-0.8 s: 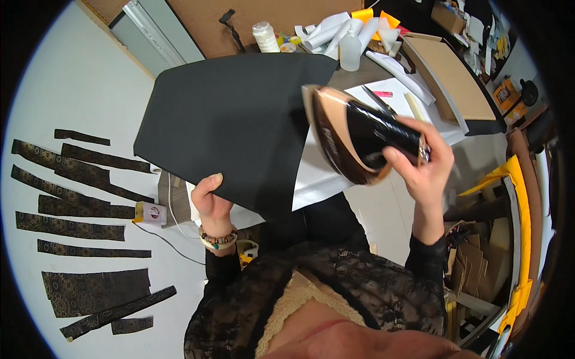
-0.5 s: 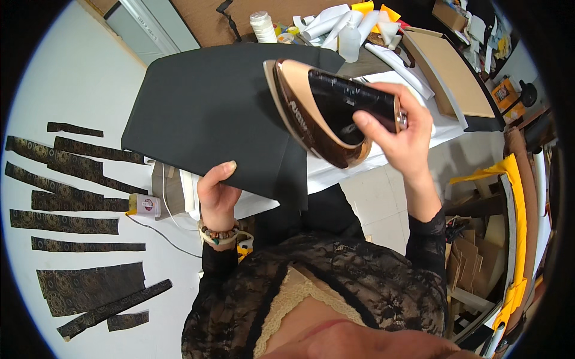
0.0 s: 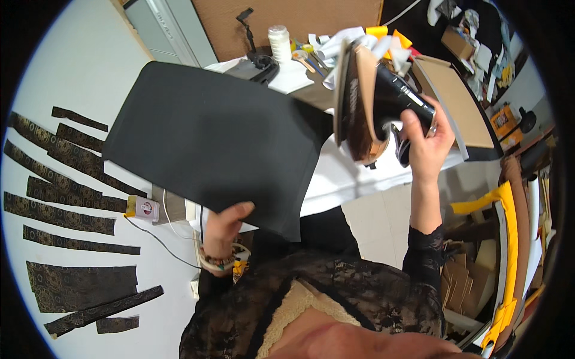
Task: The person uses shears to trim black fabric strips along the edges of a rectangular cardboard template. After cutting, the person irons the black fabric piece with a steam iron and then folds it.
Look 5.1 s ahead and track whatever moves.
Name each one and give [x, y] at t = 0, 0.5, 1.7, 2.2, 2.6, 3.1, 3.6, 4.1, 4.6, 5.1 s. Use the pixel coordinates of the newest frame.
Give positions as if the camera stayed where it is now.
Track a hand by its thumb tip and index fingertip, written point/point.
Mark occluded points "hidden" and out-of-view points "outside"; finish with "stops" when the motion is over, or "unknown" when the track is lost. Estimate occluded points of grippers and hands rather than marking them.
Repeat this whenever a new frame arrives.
black fabric-covered board: [216, 139] [168, 172] [234, 137] [260, 123] [254, 130] [262, 114] [270, 99] [276, 113] [292, 118] [289, 122]
black and copper steam iron: [370, 101] [227, 63] [249, 51] stops
left hand: [249, 207]/[246, 181] [238, 220]/[232, 211] [249, 200]/[247, 177] [262, 208]/[273, 196] [282, 201]/[278, 175] [258, 176]/[256, 145] [257, 134]/[264, 120] [281, 140]/[286, 136] [292, 168]/[295, 144] [292, 173]/[290, 145]
right hand: [396, 112]/[407, 96] [235, 45]/[218, 39] [394, 188]/[391, 196] [437, 200]/[449, 192] [506, 222]/[515, 208] [357, 284]/[357, 272] [383, 155]/[402, 125] [376, 158]/[383, 140] [383, 183]/[354, 156] [352, 201]/[348, 159]

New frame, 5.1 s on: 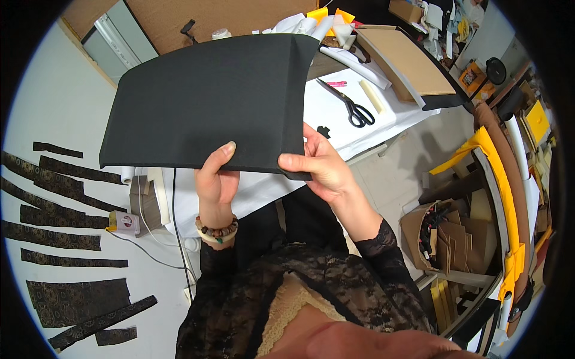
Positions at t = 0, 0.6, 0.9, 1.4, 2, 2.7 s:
black fabric-covered board: [211, 103] [209, 117] [216, 124] [224, 137] [205, 134] [234, 188]
left hand: [227, 148]/[220, 124] [221, 159]/[219, 136] [220, 162]/[224, 140] [230, 183]/[226, 155] [267, 215]/[267, 197] [280, 227]/[284, 213]
right hand: [283, 158]/[278, 124] [296, 158]/[272, 166] [281, 175]/[269, 176] [318, 159]/[311, 165] [274, 88]/[278, 78] [242, 140]/[254, 140]

